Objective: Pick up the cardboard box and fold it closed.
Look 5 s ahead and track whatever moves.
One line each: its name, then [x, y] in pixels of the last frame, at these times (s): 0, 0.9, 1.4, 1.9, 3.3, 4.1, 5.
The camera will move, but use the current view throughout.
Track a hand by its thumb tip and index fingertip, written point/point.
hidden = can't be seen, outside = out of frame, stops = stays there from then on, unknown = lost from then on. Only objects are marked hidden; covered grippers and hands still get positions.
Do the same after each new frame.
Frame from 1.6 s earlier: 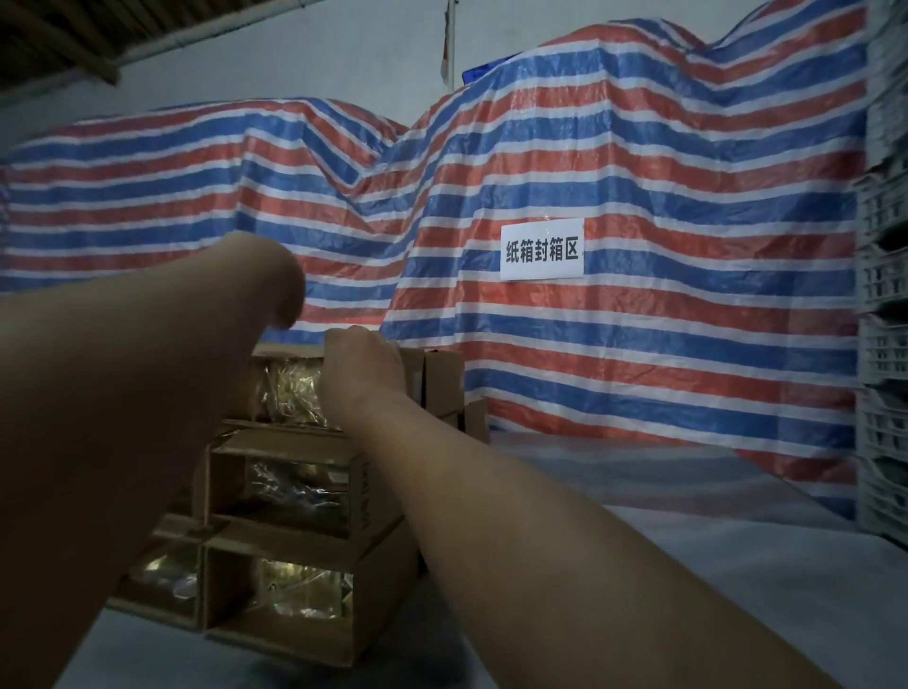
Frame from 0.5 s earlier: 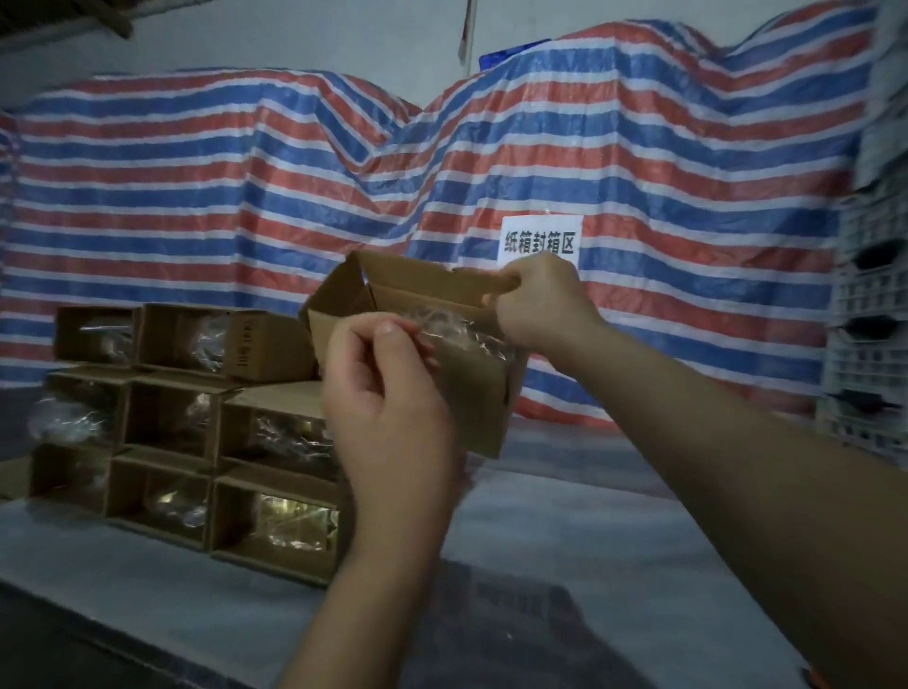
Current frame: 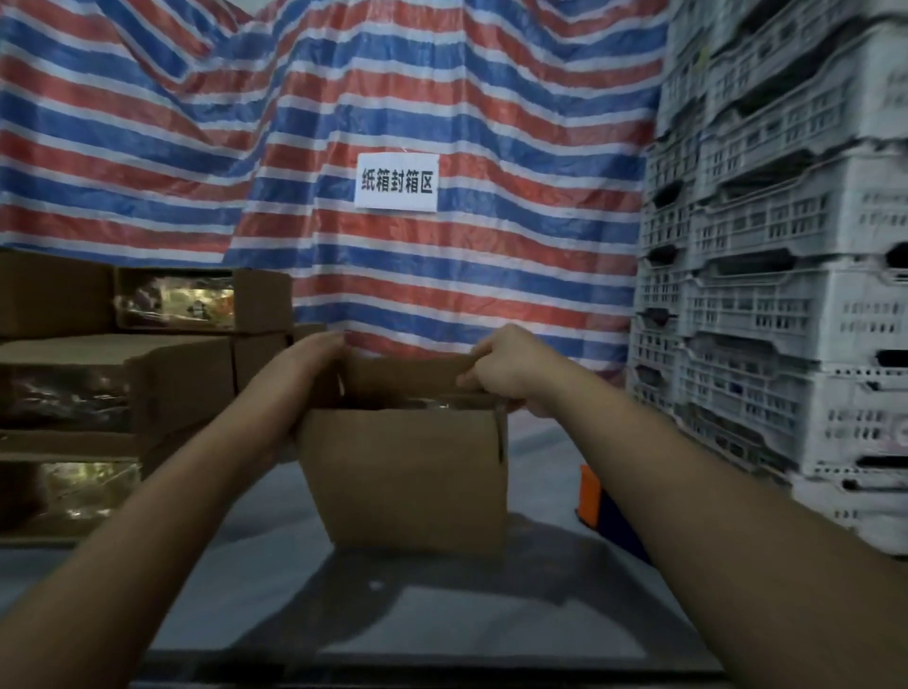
left hand: [332, 350]/[342, 348] [338, 381]/[375, 400] [338, 386]/[365, 395] [338, 390]/[358, 388] [357, 412]/[376, 404] [360, 399]/[379, 404] [355, 400]/[361, 405]
right hand: [462, 379]/[460, 386] [485, 366]/[466, 387] [468, 366]/[462, 363] [460, 396]/[461, 361] [472, 398]/[469, 362] [475, 395]/[456, 407] [472, 401]/[462, 394]

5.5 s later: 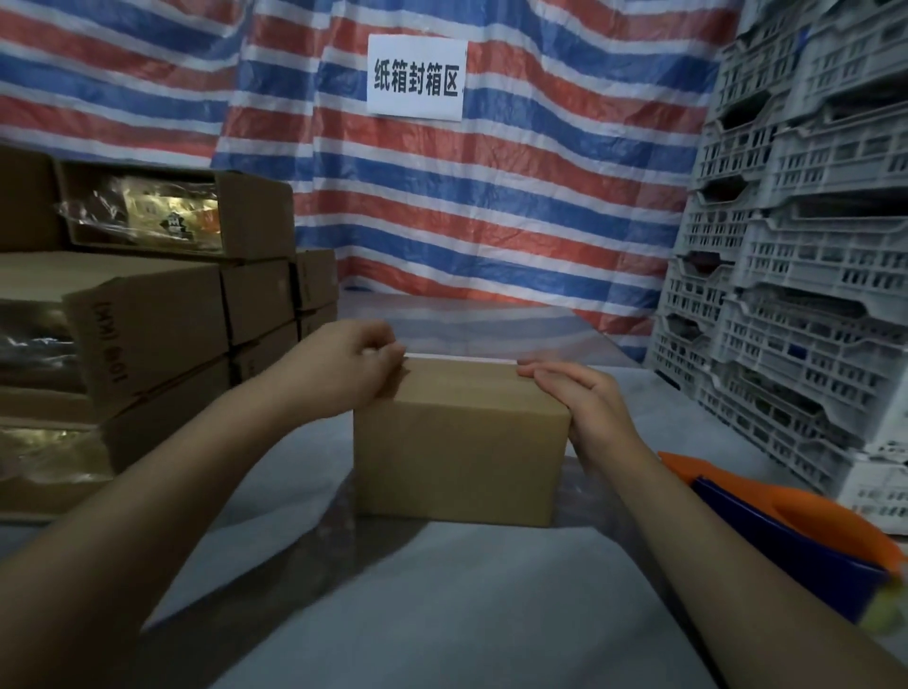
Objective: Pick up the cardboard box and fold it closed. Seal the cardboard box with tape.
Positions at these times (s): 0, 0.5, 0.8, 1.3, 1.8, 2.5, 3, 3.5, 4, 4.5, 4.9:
brown cardboard box: [460, 443] [462, 449] [460, 454] [469, 470] [471, 469] stops
orange and blue tape dispenser: [787, 537] [787, 537] [749, 530] [676, 481] [591, 260] [505, 322] [509, 323] [556, 333] [532, 345] [521, 349] [517, 352]
left hand: [409, 340]/[407, 361] [520, 414]/[513, 364] [519, 418]/[513, 373] [537, 420]/[525, 380] [429, 293]/[462, 335] [392, 275]/[430, 322] [404, 319]/[406, 313] [375, 331]/[376, 324] [347, 373]/[356, 375] [340, 395]/[352, 403] [366, 405]/[375, 423]
right hand: [529, 372]/[516, 371] [552, 345]/[538, 330] [674, 457]/[747, 463] [646, 466]/[718, 505] [603, 158]/[580, 242] [460, 228]/[475, 299] [447, 242]/[469, 300] [472, 272]/[505, 313] [436, 293]/[485, 328] [421, 303]/[471, 333] [419, 306]/[467, 334]

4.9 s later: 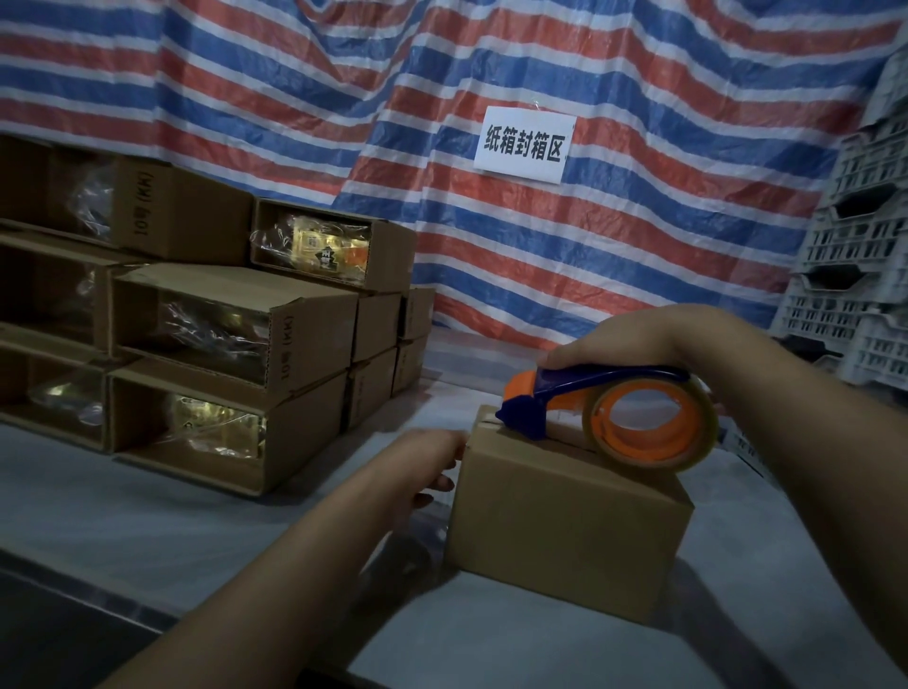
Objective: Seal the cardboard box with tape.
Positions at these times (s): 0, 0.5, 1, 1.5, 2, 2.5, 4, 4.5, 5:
brown cardboard box: [567, 517] [568, 520] [566, 513] [580, 518] [565, 511] [566, 514] [568, 510] [494, 411] [477, 379]
orange and blue tape dispenser: [613, 412] [614, 410] [722, 429] [822, 506] outside [802, 509] outside hidden hidden
left hand: [468, 436]/[470, 454] [486, 394]/[477, 426] [486, 405]/[477, 428] [559, 387]/[539, 397] [683, 507]/[667, 442] [689, 505]/[686, 454] [517, 473]/[508, 423] [464, 368]/[459, 380] [442, 335]/[437, 344]
right hand: [532, 356]/[570, 388] [533, 359]/[566, 387] [617, 368]/[677, 403] [713, 425]/[712, 446] [783, 426]/[788, 471] [703, 444]/[762, 434] [614, 507]/[626, 466] [536, 391]/[528, 410] [514, 359]/[515, 378]

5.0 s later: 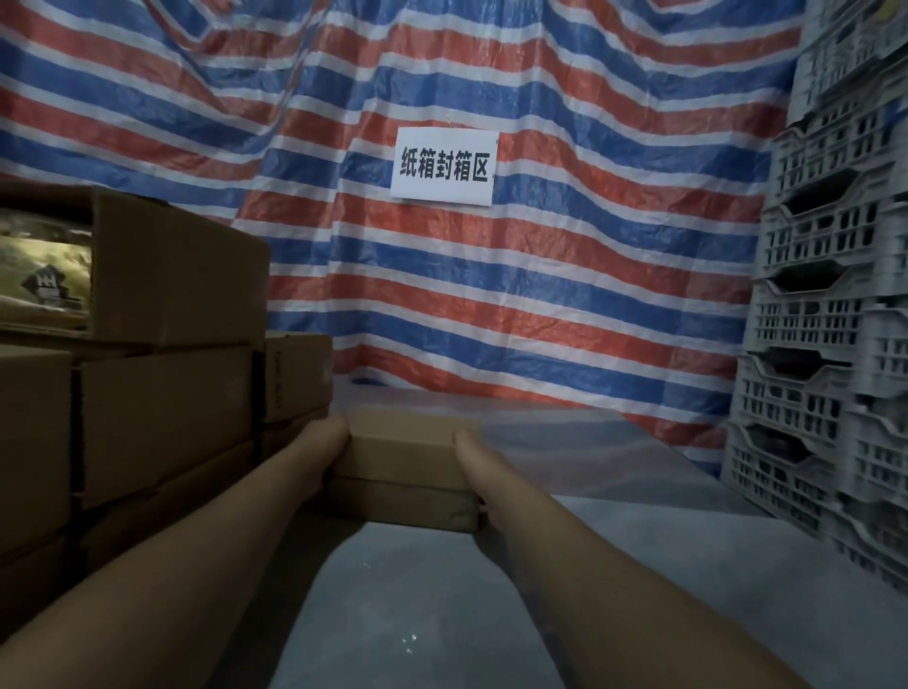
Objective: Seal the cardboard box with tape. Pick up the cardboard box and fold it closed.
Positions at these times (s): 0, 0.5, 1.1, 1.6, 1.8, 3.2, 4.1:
brown cardboard box: [404, 469] [402, 467] [318, 522] stops
brown cardboard box: outside outside outside outside outside outside [551, 513]
left hand: [345, 405]/[341, 418] [330, 422]/[327, 427] outside unknown
right hand: [459, 428]/[465, 455] [466, 417]/[467, 443] [26, 91]/[97, 171] unknown

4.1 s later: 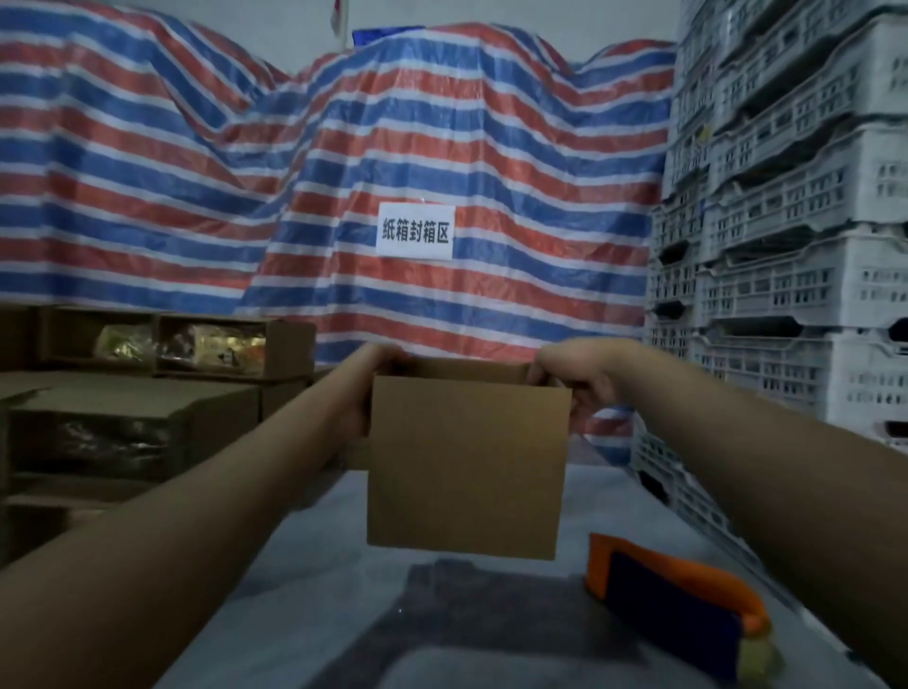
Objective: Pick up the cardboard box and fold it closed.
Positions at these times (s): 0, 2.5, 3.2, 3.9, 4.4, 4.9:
brown cardboard box: [468, 457] [471, 528] [478, 533] [465, 528] stops
right hand: [537, 389]/[531, 400] [505, 412]/[492, 435] [490, 453]/[480, 444] [529, 431]/[504, 447] [507, 477]/[494, 479] [496, 461]/[490, 480]

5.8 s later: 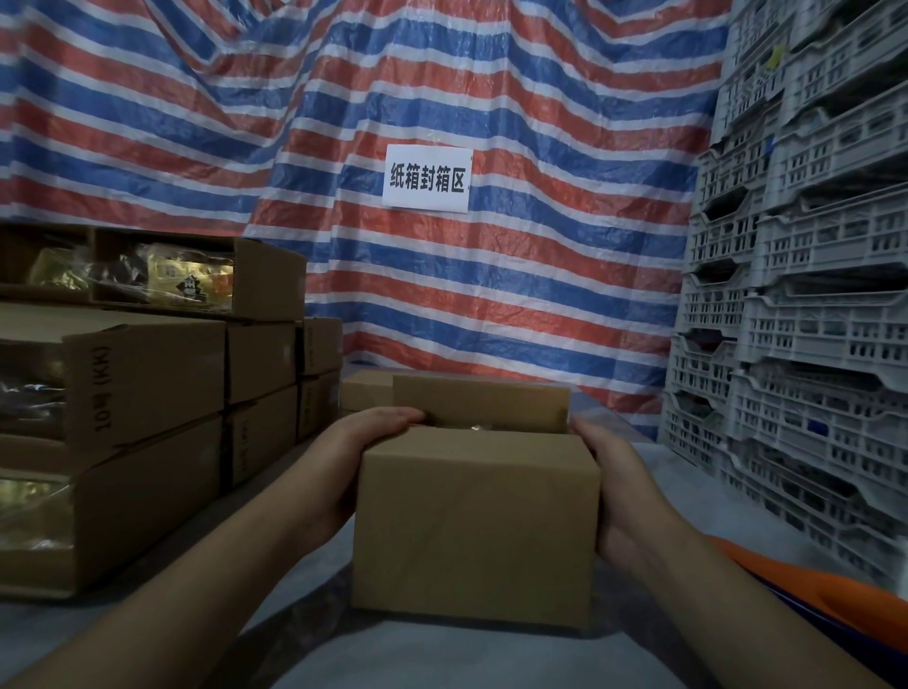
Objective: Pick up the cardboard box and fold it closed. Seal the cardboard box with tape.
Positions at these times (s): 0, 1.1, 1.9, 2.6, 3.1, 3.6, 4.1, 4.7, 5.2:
brown cardboard box: [477, 511] [470, 514] [469, 522] [474, 528] [472, 528] [473, 533] [478, 546] stops
orange and blue tape dispenser: [823, 604] [823, 604] [823, 604] [823, 604] [823, 604] [747, 598] [736, 587] [553, 377] [552, 384]
left hand: [408, 417]/[433, 417] [404, 419]/[410, 392] [394, 419]/[390, 430] [552, 469]/[523, 409] [552, 491]/[526, 430] [559, 493]/[525, 434] [566, 495]/[530, 434] [471, 366]/[493, 405] [418, 335]/[447, 348]
right hand: [552, 405]/[515, 429] [537, 429]/[521, 408] [529, 423]/[518, 426] [531, 431]/[528, 423] [563, 420]/[542, 440] [712, 554]/[779, 564] [704, 550]/[803, 609] [526, 273]/[525, 333] [500, 283]/[507, 349]

